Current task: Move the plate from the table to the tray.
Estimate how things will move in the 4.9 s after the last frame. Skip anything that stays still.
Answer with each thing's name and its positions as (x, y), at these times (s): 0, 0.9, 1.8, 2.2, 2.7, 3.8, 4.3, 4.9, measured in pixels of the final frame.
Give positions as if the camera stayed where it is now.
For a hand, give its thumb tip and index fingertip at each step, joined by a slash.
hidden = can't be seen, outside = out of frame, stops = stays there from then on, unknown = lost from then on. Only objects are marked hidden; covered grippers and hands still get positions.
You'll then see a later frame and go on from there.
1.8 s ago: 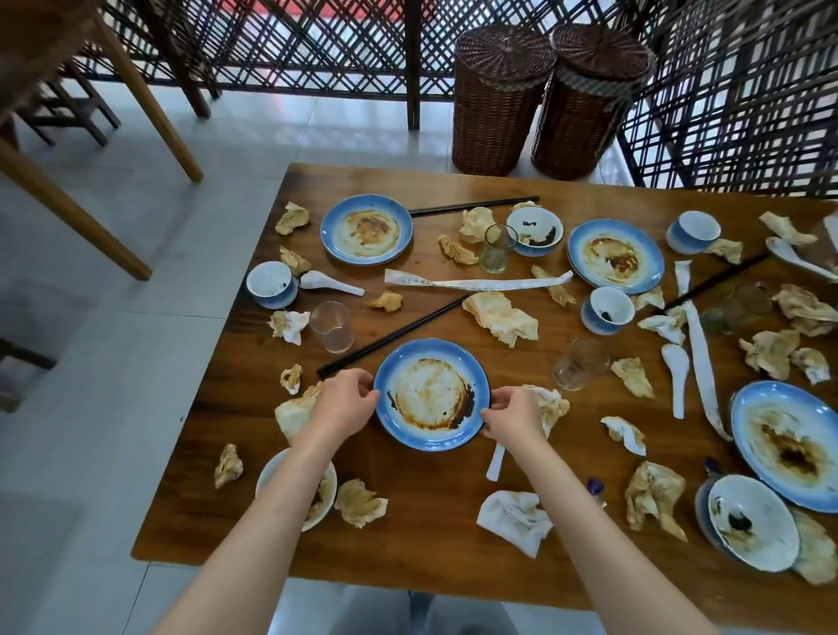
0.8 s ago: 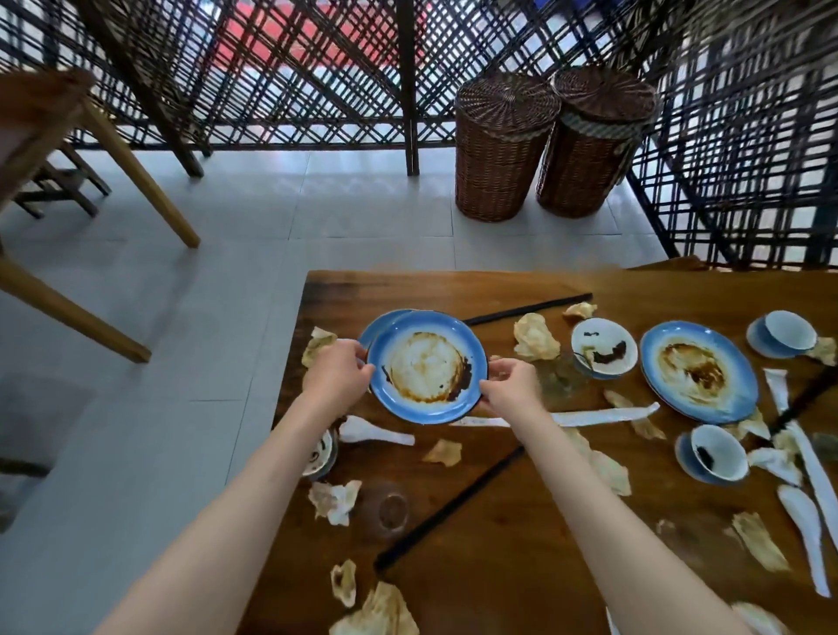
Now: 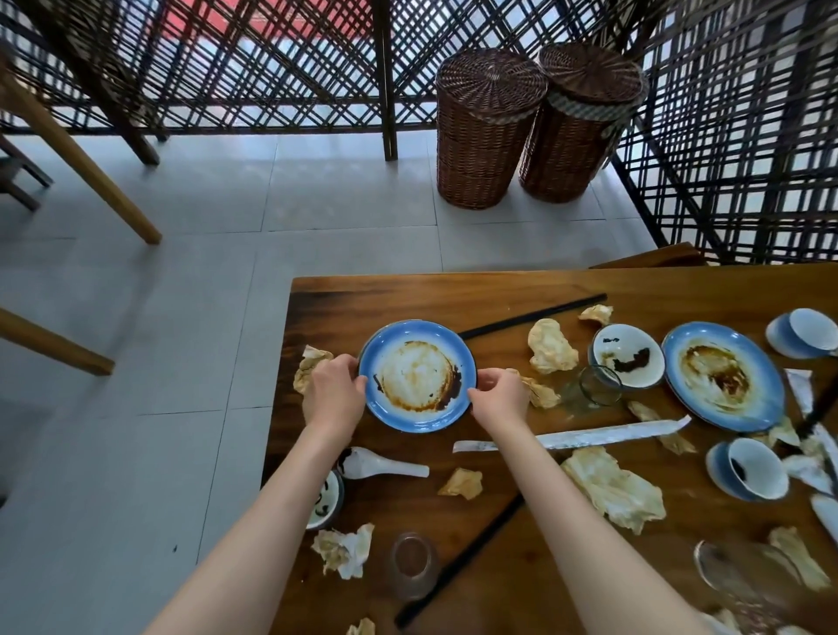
blue-rimmed plate with ring stain: (416, 376) (502, 355) (758, 371) (735, 374) (724, 377) outside outside outside
left hand: (363, 370)/(354, 359) (439, 347)/(423, 327) (695, 365)/(685, 364) (683, 368)/(668, 364) (679, 375)/(664, 370) (821, 417)/(794, 384) outside outside
right hand: (470, 387)/(474, 371) (567, 371)/(568, 353) (815, 383)/(816, 374) (776, 388)/(784, 380) (768, 388)/(770, 376) outside outside outside

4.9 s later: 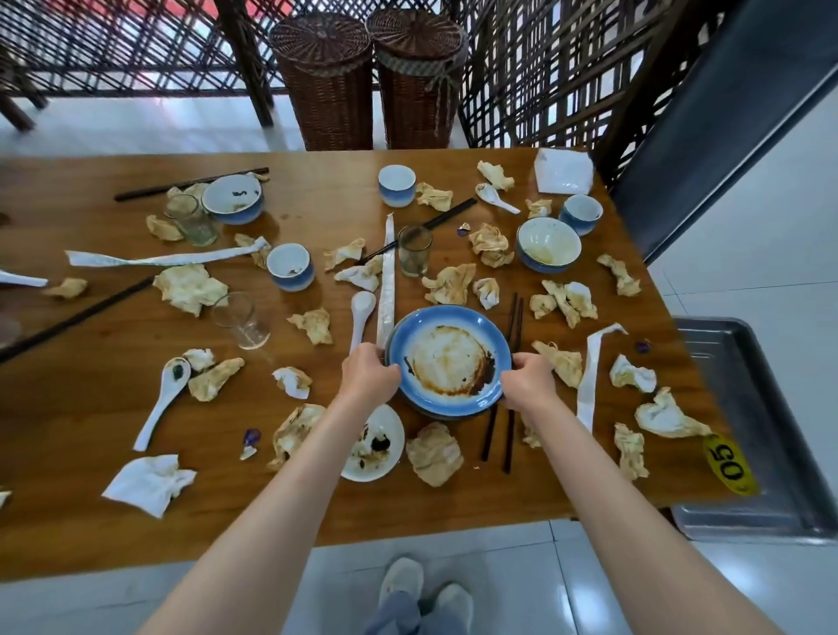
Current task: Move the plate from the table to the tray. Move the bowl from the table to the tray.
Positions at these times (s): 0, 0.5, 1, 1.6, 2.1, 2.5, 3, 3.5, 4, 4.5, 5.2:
blue-rimmed plate with ring stain: (449, 360) (451, 362) (454, 359) (636, 328) (806, 328) (736, 342) (687, 352) (667, 355) (667, 357) (690, 351) (690, 351)
left hand: (394, 363)/(391, 362) (397, 361)/(388, 348) (404, 347)/(394, 337) (586, 304)/(579, 302) (743, 316)/(758, 313) (697, 334)/(684, 328) (656, 348)/(646, 342) (639, 353)/(628, 349) (637, 358)/(626, 353) (710, 323)/(696, 301) (685, 373)/(665, 328)
right hand: (498, 378)/(492, 368) (507, 376)/(502, 359) (505, 367)/(511, 348) (690, 351)/(682, 333) outside (780, 347)/(768, 334) (719, 353)/(713, 342) (699, 355)/(691, 345) (698, 356)/(691, 343) (754, 332)/(756, 314) (772, 362)/(765, 307)

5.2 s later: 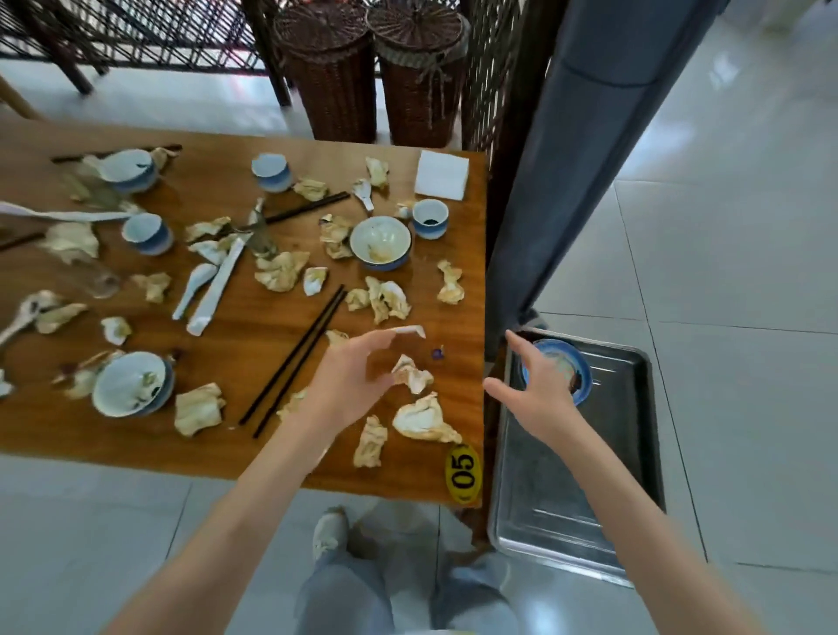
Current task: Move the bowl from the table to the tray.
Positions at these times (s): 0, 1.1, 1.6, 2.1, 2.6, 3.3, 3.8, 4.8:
small bowl with food scraps: (132, 385) (132, 385) (132, 385) (105, 377) outside outside outside outside
left hand: (394, 374)/(394, 330) (104, 406)/(96, 351) (111, 424)/(119, 357) (96, 409)/(98, 353) outside outside outside outside
right hand: (481, 379)/(507, 327) (185, 422)/(215, 358) (156, 418)/(184, 353) (128, 414)/(154, 349) outside outside outside outside

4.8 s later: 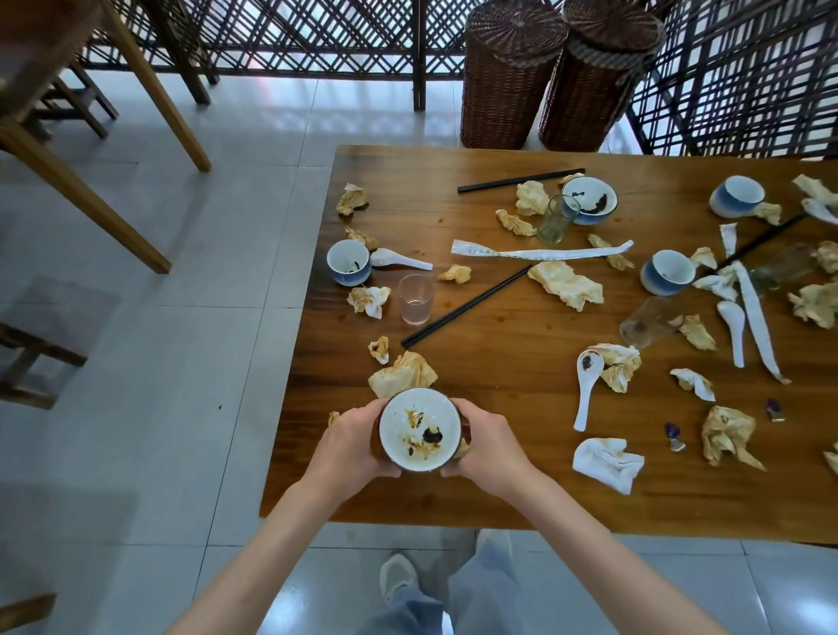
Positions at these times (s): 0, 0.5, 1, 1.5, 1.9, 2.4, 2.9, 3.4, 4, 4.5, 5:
small bowl with food scraps: (420, 429) (545, 262) (618, 158) (604, 173) (601, 175) (598, 182) (604, 178) (645, 143) (781, 164) outside outside
small bowl with brown sauce: hidden (542, 302) (611, 195) (596, 205) (594, 207) (593, 215) (597, 211) (632, 183) (753, 211) outside outside
small bowl with dark streaks: (589, 200) (589, 200) (589, 200) (589, 200) (589, 200) (597, 217) (601, 213) (638, 184) (762, 215) outside outside
left hand: (408, 466)/(398, 397) (524, 309)/(513, 244) (598, 198)/(589, 148) (587, 208)/(577, 166) (585, 208)/(574, 168) (588, 217)/(578, 177) (592, 213)/(588, 179) (630, 188)/(627, 145) (753, 225)/(750, 172) outside outside
right hand: (436, 469)/(438, 397) (559, 308)/(556, 248) (629, 196)/(624, 157) (612, 209)/(610, 175) (609, 210)/(608, 176) (604, 224)/(601, 181) (603, 224)/(604, 182) (644, 196)/(649, 144) (770, 233)/(776, 179) outside outside

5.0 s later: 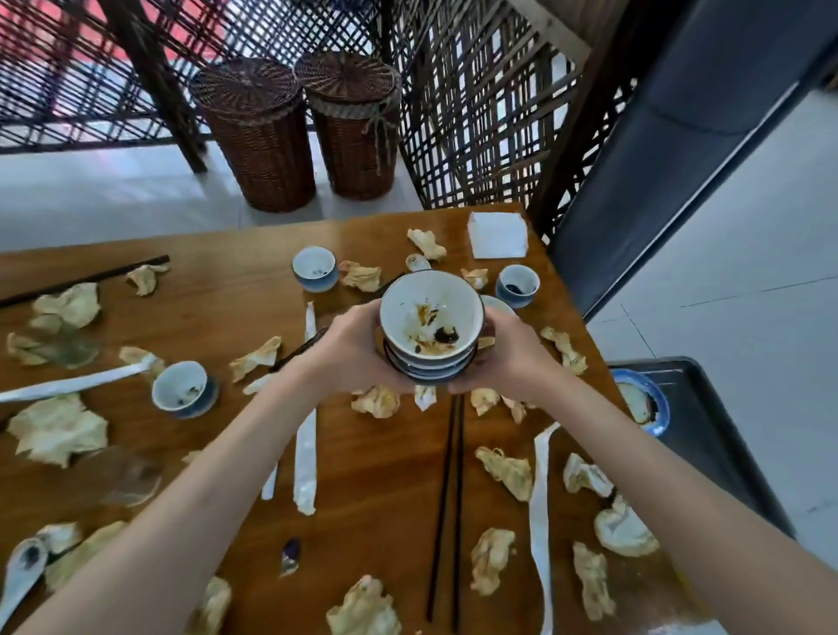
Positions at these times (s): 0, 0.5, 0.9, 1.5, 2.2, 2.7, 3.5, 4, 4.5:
small bowl with food scraps: (431, 316) (488, 291) (490, 306) (485, 309) (518, 299) (688, 331) (773, 429) (679, 466) (645, 458)
small bowl with brown sauce: (431, 365) (494, 322) (498, 335) (497, 339) (539, 334) (719, 380) (816, 470) (708, 501) (669, 490)
small bowl with dark streaks: (429, 377) (488, 336) (492, 348) (490, 352) (528, 347) (696, 389) (800, 476) (701, 506) (664, 493)
blue bowl with pale residue: (498, 308) (498, 308) (498, 308) (489, 360) (527, 356) (689, 400) (802, 482) (702, 510) (665, 497)
left hand: (417, 391)/(415, 314) (475, 341)/(460, 281) (479, 352)/(458, 297) (479, 364)/(452, 293) (516, 363)/(486, 296) (680, 412)/(652, 325) (780, 493)/(745, 428) (690, 516)/(646, 454) (653, 500)/(621, 452)
right hand: (444, 390)/(447, 316) (488, 343)/(492, 283) (497, 357)/(494, 301) (496, 369)/(496, 294) (529, 367)/(528, 289) (678, 417)/(686, 332) (796, 493)/(771, 415) (697, 516)/(682, 451) (658, 502)/(647, 444)

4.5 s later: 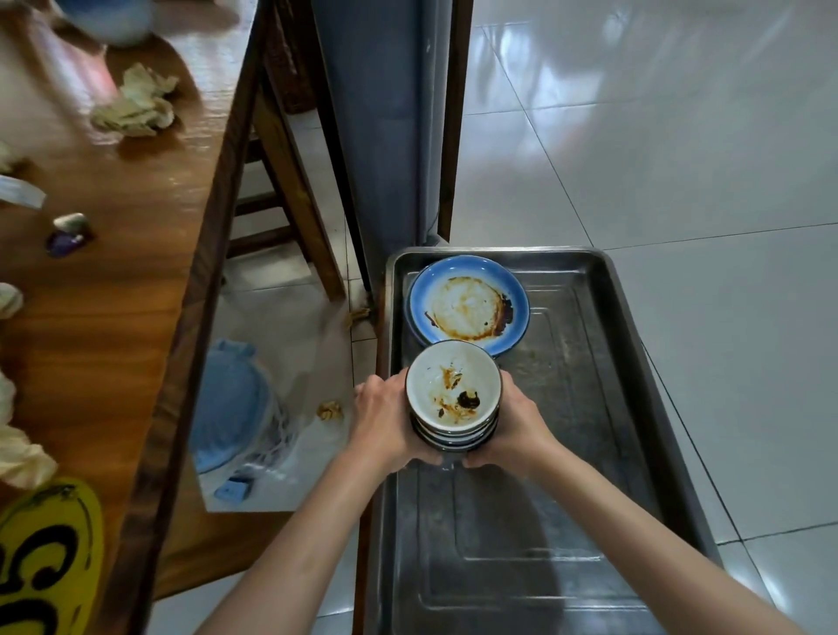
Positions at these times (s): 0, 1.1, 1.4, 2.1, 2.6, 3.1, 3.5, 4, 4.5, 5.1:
left hand: (448, 457)/(420, 375) (428, 426)/(401, 335) (431, 400)/(388, 246) unknown
right hand: (458, 461)/(474, 368) (487, 454)/(524, 330) (494, 437)/(544, 256) unknown

